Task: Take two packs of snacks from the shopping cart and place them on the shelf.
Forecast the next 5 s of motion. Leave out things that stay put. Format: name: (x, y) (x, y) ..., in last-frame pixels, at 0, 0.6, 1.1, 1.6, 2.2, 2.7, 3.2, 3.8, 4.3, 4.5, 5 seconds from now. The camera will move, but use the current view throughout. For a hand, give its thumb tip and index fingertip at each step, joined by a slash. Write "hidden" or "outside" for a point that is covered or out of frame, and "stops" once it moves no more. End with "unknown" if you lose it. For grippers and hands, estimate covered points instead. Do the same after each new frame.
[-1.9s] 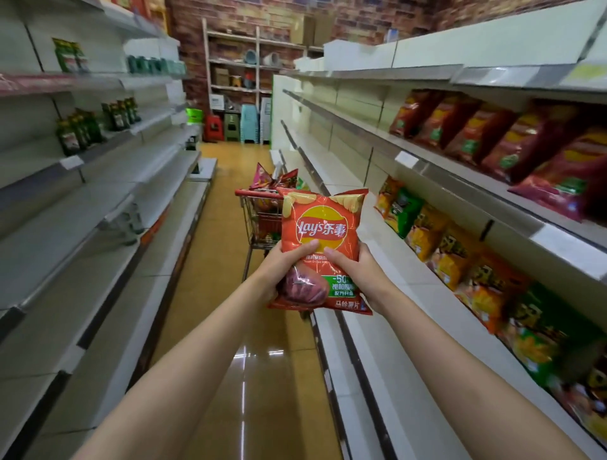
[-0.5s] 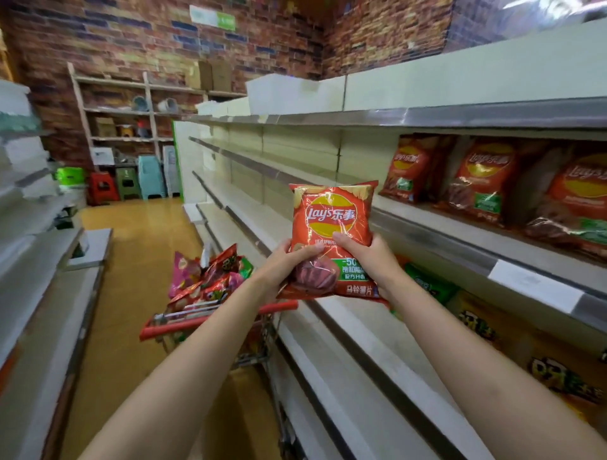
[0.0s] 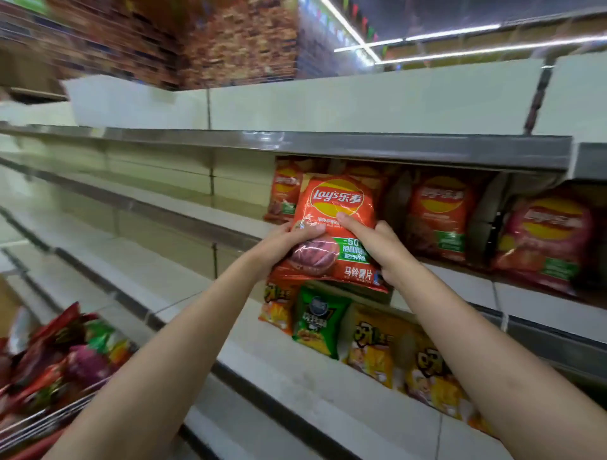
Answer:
large red Lay's chip bag: (331, 232) (411, 226) (422, 230) (358, 244) stops
left hand: (331, 232)/(319, 232) (408, 235)/(394, 226) (419, 225)/(397, 214) (338, 210)/(331, 209) (153, 248)/(153, 252) outside outside (6, 401)/outside outside outside outside
right hand: (329, 214)/(349, 222) (420, 221)/(444, 232) (423, 216)/(461, 218) (334, 211)/(347, 206) (162, 252)/(175, 242) (30, 308)/(43, 301) (26, 339)/(36, 335) (27, 371)/(34, 370) (13, 385)/(13, 381) (13, 395)/(5, 377) (2, 352)/(10, 345)

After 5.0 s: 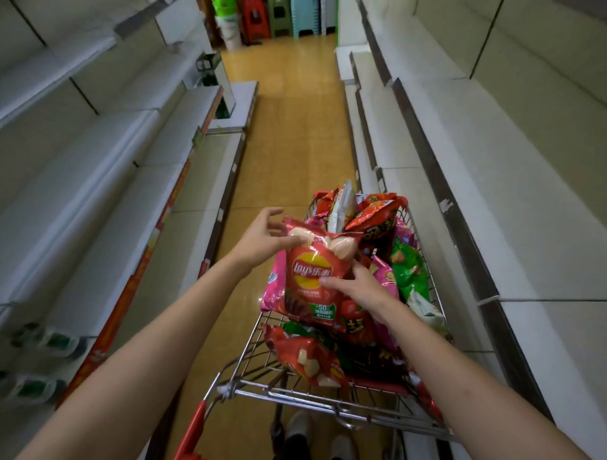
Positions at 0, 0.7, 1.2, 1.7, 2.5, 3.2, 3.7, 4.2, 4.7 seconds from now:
small red Lay's chip bag: (316, 273) (237, 231) (224, 223) (256, 184) outside outside hidden hidden hidden
pink Lay's chip bag: (275, 283) (275, 283) (279, 254) (329, 229) outside outside hidden hidden hidden
left hand: (308, 238)/(288, 209) (243, 234)/(236, 227) (229, 226)/(225, 220) (260, 194)/(261, 187) outside/(391, 421) outside/(462, 406) unknown
right hand: (318, 277)/(327, 259) (288, 234)/(296, 222) (295, 238)/(302, 230) (378, 193)/(387, 206) (502, 391)/(496, 371) unknown

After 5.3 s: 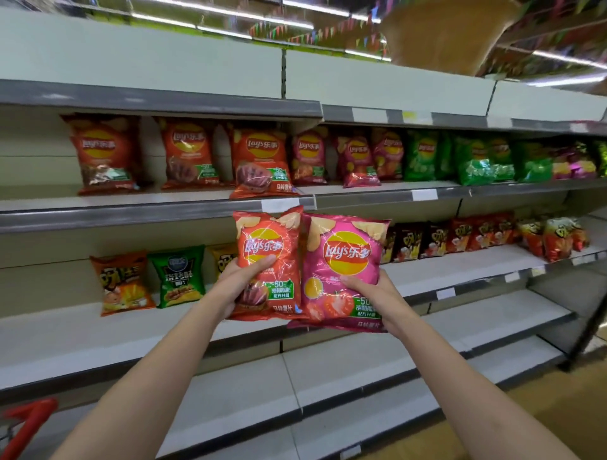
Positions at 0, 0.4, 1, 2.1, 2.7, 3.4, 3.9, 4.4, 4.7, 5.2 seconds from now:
small red Lay's chip bag: (267, 265) (181, 224) (74, 169) (88, 174) stops
pink Lay's chip bag: (343, 271) (263, 228) (176, 170) (198, 176) (321, 209) (420, 213) (416, 175) (401, 164) (398, 164) (390, 170)
left hand: (275, 257)/(265, 259) (186, 213)/(182, 220) (77, 153)/(75, 169) (156, 152)/(145, 162) (321, 199)/(294, 197) (421, 202)/(400, 202) (417, 161)/(395, 170) (406, 152)/(386, 155) (405, 155)/(379, 150) (382, 159)/(372, 159)
right hand: (338, 278)/(354, 267) (254, 230)/(269, 223) (161, 161)/(178, 165) (187, 173)/(205, 171) (317, 208)/(330, 204) (436, 197)/(433, 210) (432, 153)/(432, 171) (415, 150)/(414, 161) (419, 153)/(419, 156) (399, 162)/(396, 160)

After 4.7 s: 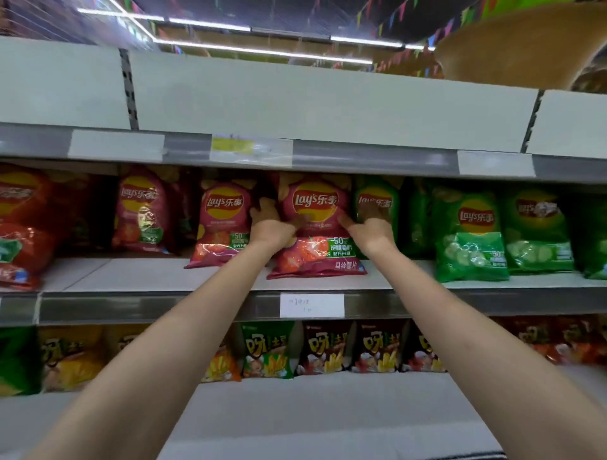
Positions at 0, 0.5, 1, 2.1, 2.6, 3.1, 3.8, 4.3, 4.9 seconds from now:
pink Lay's chip bag: (316, 227) (297, 235) stops
left hand: (309, 215)/(273, 203) (209, 228)/(193, 226) outside unknown
right hand: (339, 213)/(352, 216) (238, 236)/(246, 229) outside unknown

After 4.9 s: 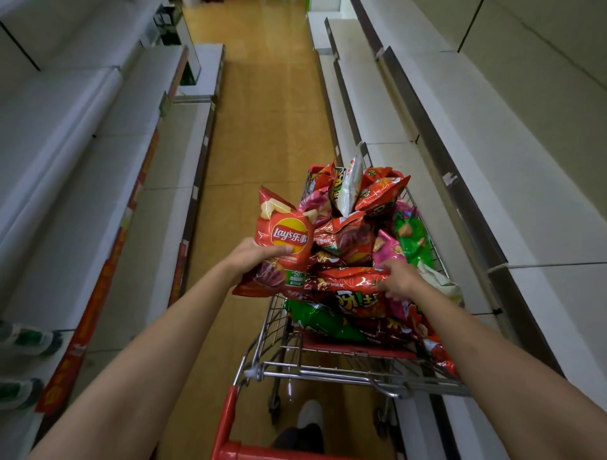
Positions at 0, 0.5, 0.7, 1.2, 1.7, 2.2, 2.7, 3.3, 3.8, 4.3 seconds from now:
small red Lay's chip bag: (280, 247) (311, 248) (347, 263) (426, 295) (461, 364) (465, 299) (552, 441) hidden hidden hidden
red tomato potato-stick bag: (353, 289) (361, 280) (383, 279) (478, 265) (577, 348) outside outside hidden hidden hidden
left hand: (292, 251)/(285, 247) (326, 249)/(319, 244) (353, 263)/(348, 250) (468, 335)/(416, 266) outside/(436, 290) (505, 307)/(467, 271) outside/(556, 421) unknown
right hand: (377, 287)/(379, 268) (381, 242)/(381, 248) (397, 223)/(393, 232) (448, 281)/(455, 237) (545, 347)/(553, 295) outside outside unknown

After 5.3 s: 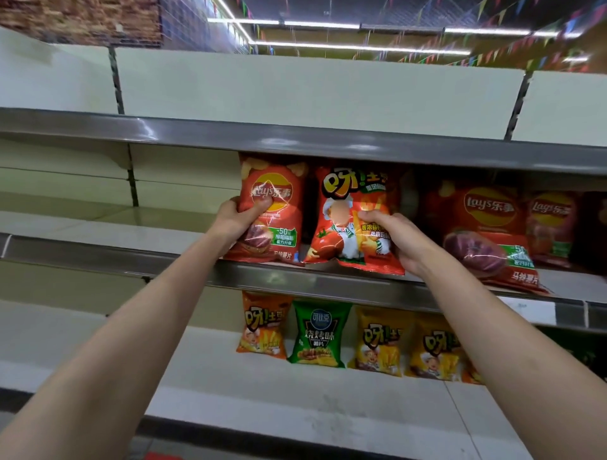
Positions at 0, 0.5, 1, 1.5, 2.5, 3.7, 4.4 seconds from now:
red tomato potato-stick bag: (356, 219) (373, 230) (527, 370) outside outside outside outside
left hand: (273, 199)/(262, 205) (290, 200)/(272, 197) (513, 355)/(446, 330) outside outside outside outside
right hand: (354, 215)/(359, 217) (377, 230)/(377, 224) (537, 402)/(509, 339) outside outside outside outside

